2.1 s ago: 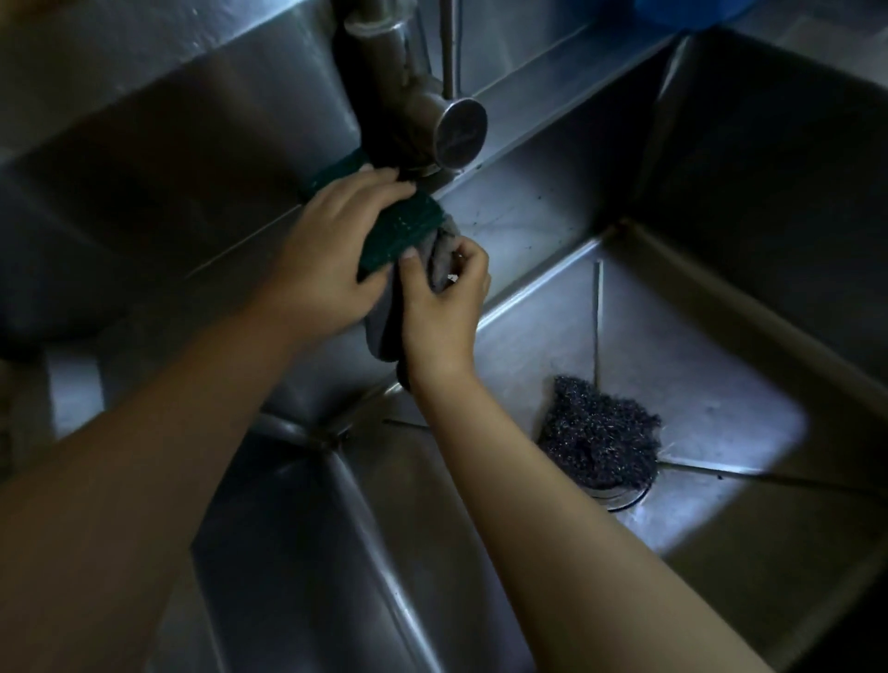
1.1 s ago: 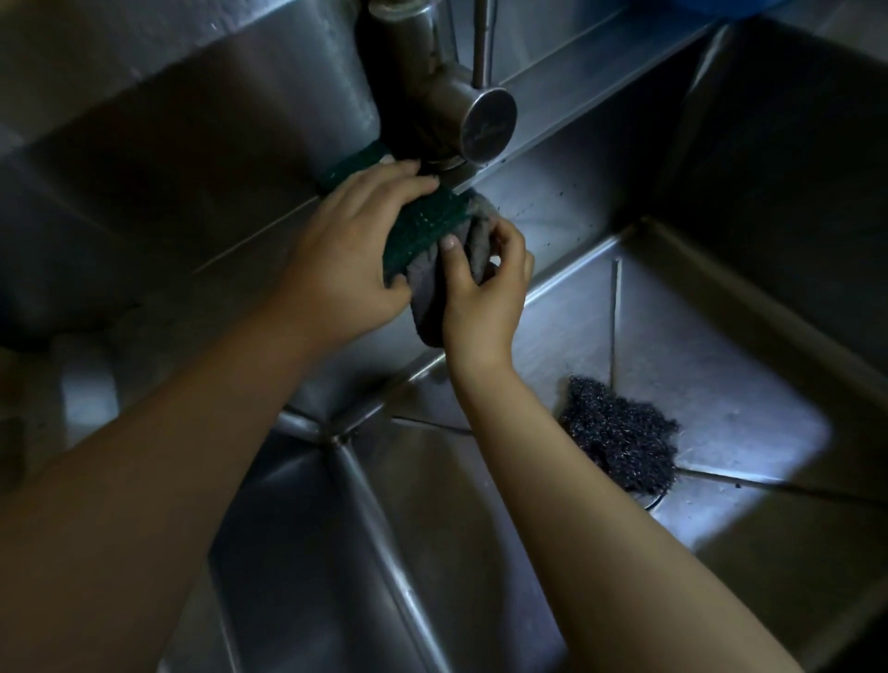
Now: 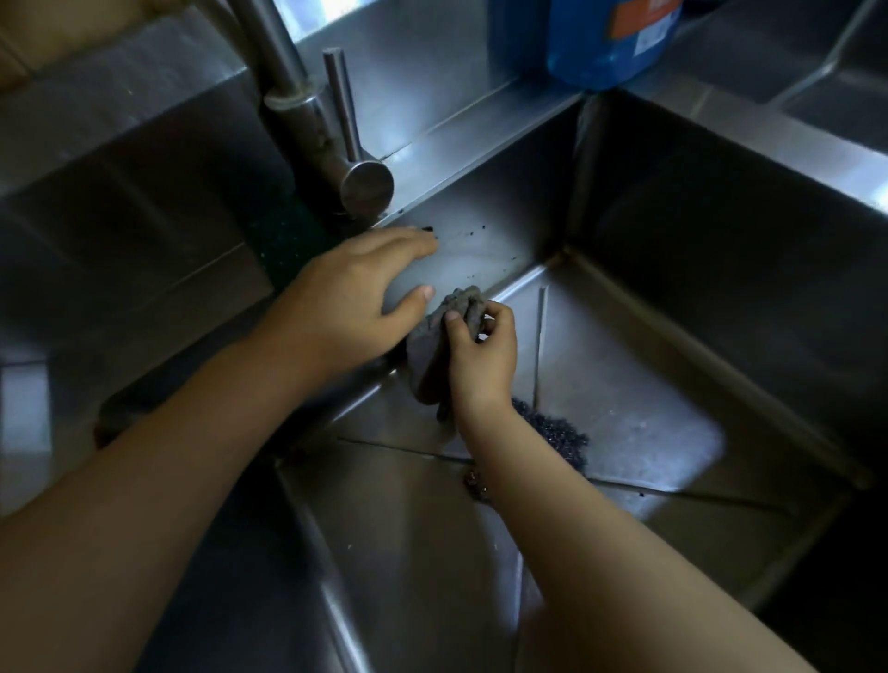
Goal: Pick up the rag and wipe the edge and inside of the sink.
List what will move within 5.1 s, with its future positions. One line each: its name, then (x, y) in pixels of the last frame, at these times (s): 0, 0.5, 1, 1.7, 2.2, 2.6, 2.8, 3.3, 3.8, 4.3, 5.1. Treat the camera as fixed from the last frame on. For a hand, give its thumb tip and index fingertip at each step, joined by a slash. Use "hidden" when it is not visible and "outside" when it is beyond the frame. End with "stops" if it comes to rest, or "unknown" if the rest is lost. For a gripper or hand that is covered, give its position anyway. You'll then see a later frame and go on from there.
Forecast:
gray cleaning rag: (438, 343) (450, 303) (419, 279) (437, 311) (467, 235) (479, 303) (474, 263) (502, 263) (512, 239) (534, 239) (547, 302)
left hand: (432, 282)/(432, 237) (434, 258)/(442, 202) (414, 257)/(438, 214) (402, 286)/(427, 243) (432, 215)/(436, 165) (442, 240)/(445, 160) (434, 234)/(446, 155) (455, 242)/(447, 156) (476, 241)/(448, 156) (468, 249)/(446, 154) (464, 307)/(472, 246)
right hand: (448, 309)/(462, 305) (458, 274)/(475, 268) (399, 249)/(421, 246) (450, 278)/(463, 278) (460, 224)/(481, 216) (485, 271)/(494, 270) (483, 232)/(499, 229) (520, 229)/(538, 226) (525, 199)/(541, 200) (542, 209)/(561, 206) (541, 262)/(538, 245)

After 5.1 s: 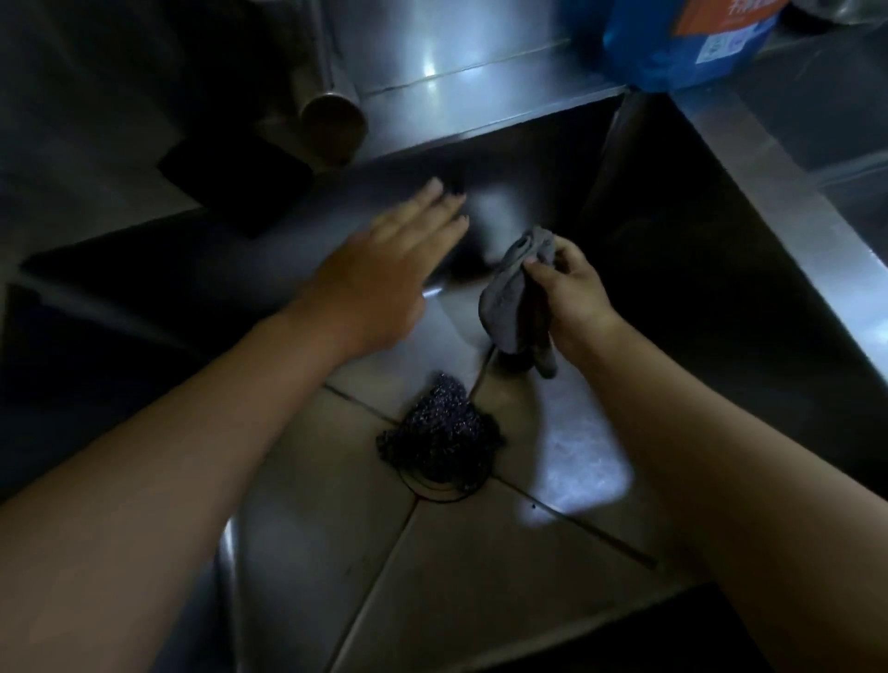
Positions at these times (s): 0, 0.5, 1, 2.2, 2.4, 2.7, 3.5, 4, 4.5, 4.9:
gray cleaning rag: (516, 300) (459, 385) (335, 613) (330, 620) (341, 638) (311, 626) (306, 562) (319, 475) (292, 473) (287, 472)
left hand: (413, 281)/(449, 220) (280, 438)/(311, 381) (83, 654)/(109, 537) outside/(33, 625) outside/(29, 622) outside/(28, 619) outside/(34, 618) outside/(39, 625) outside/(28, 602) outside/(24, 421)
right hand: (524, 257)/(528, 238) (455, 341)/(446, 329) (333, 607)/(310, 614) outside/(295, 670) outside outside (289, 603)/(266, 566) (304, 504)/(295, 471) (267, 499)/(276, 465) (265, 500)/(267, 472)

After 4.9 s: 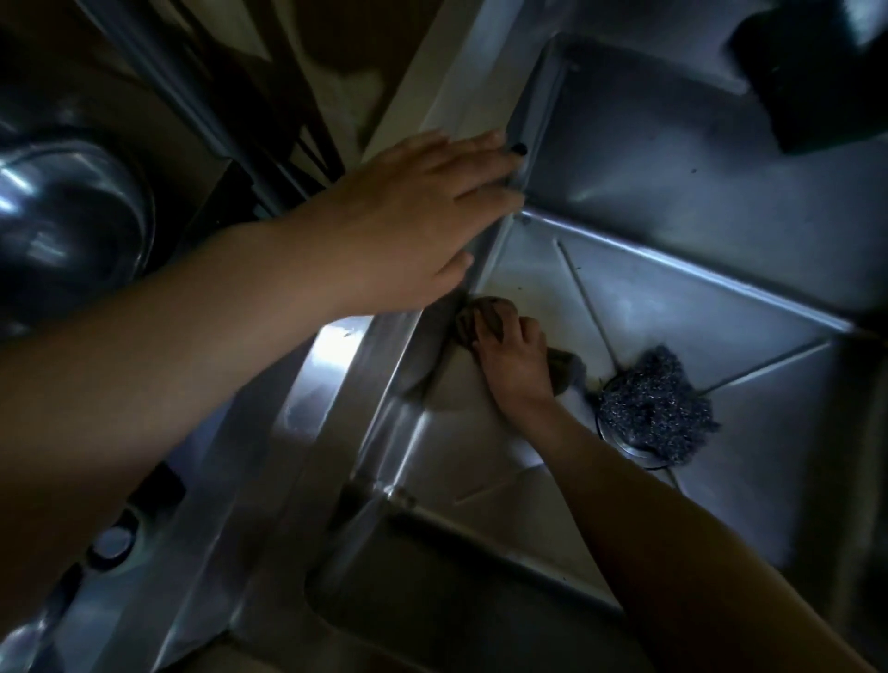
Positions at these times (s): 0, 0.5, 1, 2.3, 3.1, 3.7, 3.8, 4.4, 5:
gray cleaning rag: (506, 337) (597, 278) (578, 283) (526, 270) (564, 509) (537, 525) (537, 524) (591, 536) (618, 520)
left hand: (472, 241)/(510, 180) (488, 223)/(511, 167) (491, 220)/(506, 163) (491, 228)/(504, 182) (598, 386)/(624, 340) (528, 419)/(530, 383) stops
right hand: (483, 346)/(485, 324) (572, 268)/(586, 233) (562, 261)/(587, 242) (529, 279)/(538, 255) (566, 517)/(562, 487) (526, 558)/(497, 537) (521, 550)/(496, 528) (586, 567)/(563, 536) (609, 539)/(603, 505)

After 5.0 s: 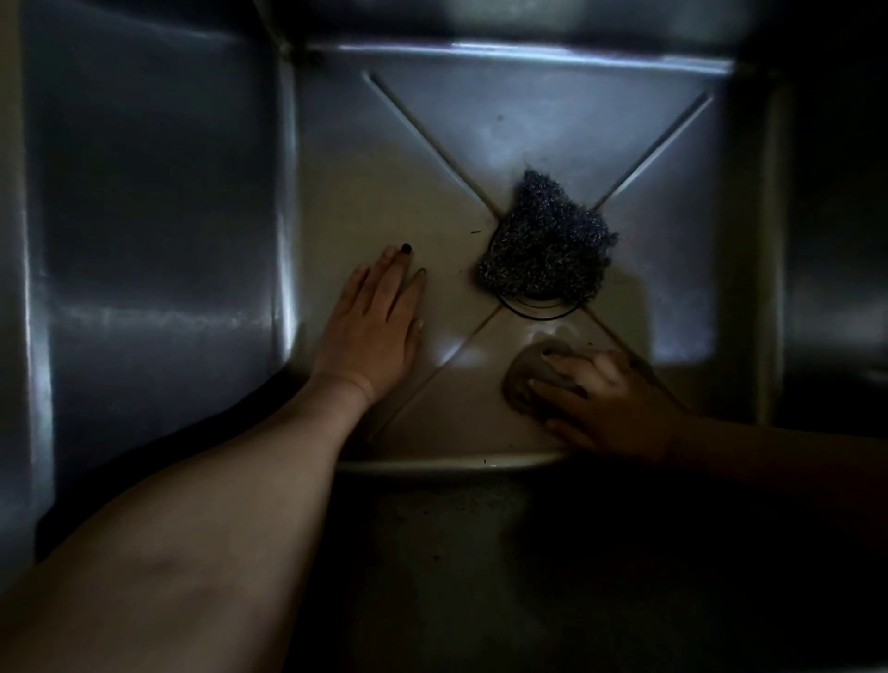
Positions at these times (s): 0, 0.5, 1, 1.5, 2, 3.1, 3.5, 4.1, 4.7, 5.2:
gray cleaning rag: (548, 382) (565, 376) (658, 348) (648, 337) (652, 410) (742, 349) (671, 297) (680, 332) (690, 373) (678, 357)
left hand: (414, 314)/(412, 270) (415, 316)/(413, 274) (534, 273)/(559, 232) (541, 263)/(567, 236) (534, 263)/(563, 236) stops
right hand: (544, 405)/(530, 372) (558, 398)/(553, 362) (658, 324)/(692, 302) (638, 325)/(671, 335) (642, 390)/(673, 418) (731, 345)/(765, 350) (656, 293)/(693, 285) (669, 330)/(701, 324) (671, 364)/(679, 374) (662, 349)/(697, 358)

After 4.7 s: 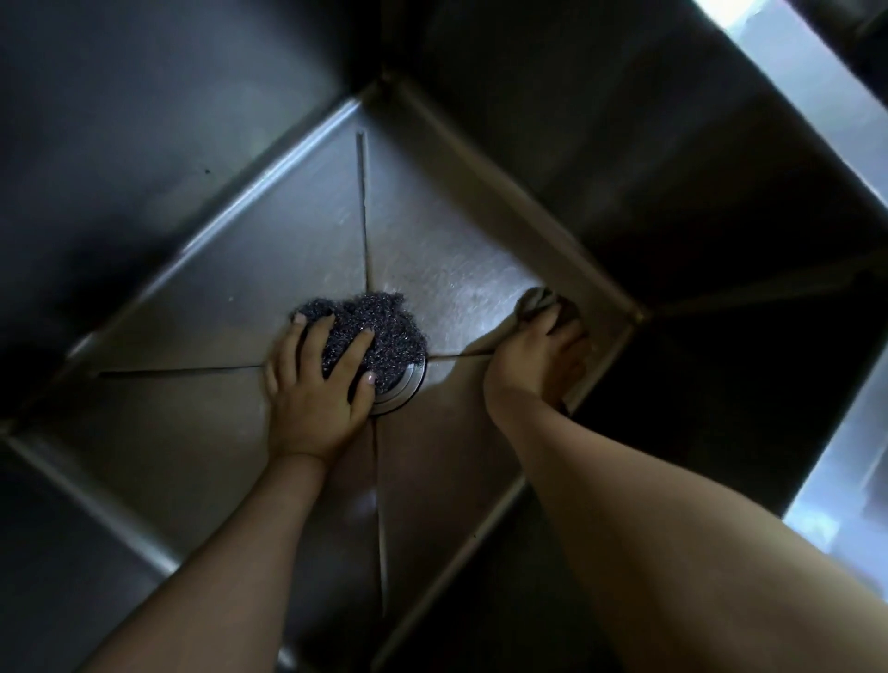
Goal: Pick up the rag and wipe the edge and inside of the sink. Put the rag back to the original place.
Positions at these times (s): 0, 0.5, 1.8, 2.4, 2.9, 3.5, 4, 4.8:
gray cleaning rag: (547, 318) (527, 318) (486, 287) hidden hidden hidden hidden hidden
left hand: (365, 369)/(362, 329) (363, 369)/(362, 330) (224, 439)/(138, 343) unknown
right hand: (528, 328)/(543, 322) (512, 325)/(541, 304) (489, 221)/(481, 156) unknown

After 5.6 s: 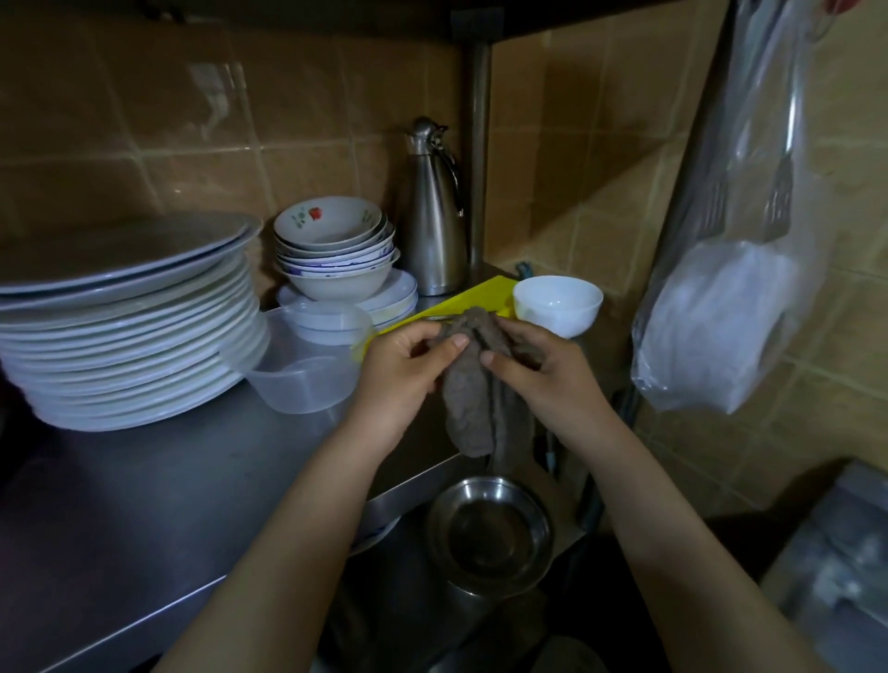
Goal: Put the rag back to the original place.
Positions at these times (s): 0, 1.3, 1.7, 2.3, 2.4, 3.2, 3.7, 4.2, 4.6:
gray cleaning rag: (484, 386) (497, 374) (530, 355) (591, 369) (600, 364) (517, 383) (523, 390) (541, 443) (541, 443)
left hand: (462, 337)/(467, 342) (452, 338)/(457, 316) (445, 326)/(445, 314) (524, 349)/(525, 337) (532, 344)/(531, 335) (472, 350)/(461, 332) (485, 376)/(478, 359) (594, 407)/(586, 371) outside
right hand: (481, 353)/(480, 313) (521, 315)/(504, 312) (574, 283)/(565, 290) (604, 292)/(584, 293) (603, 287)/(583, 288) (512, 335)/(520, 304) (519, 361)/(526, 338) (680, 446)/(712, 395) outside

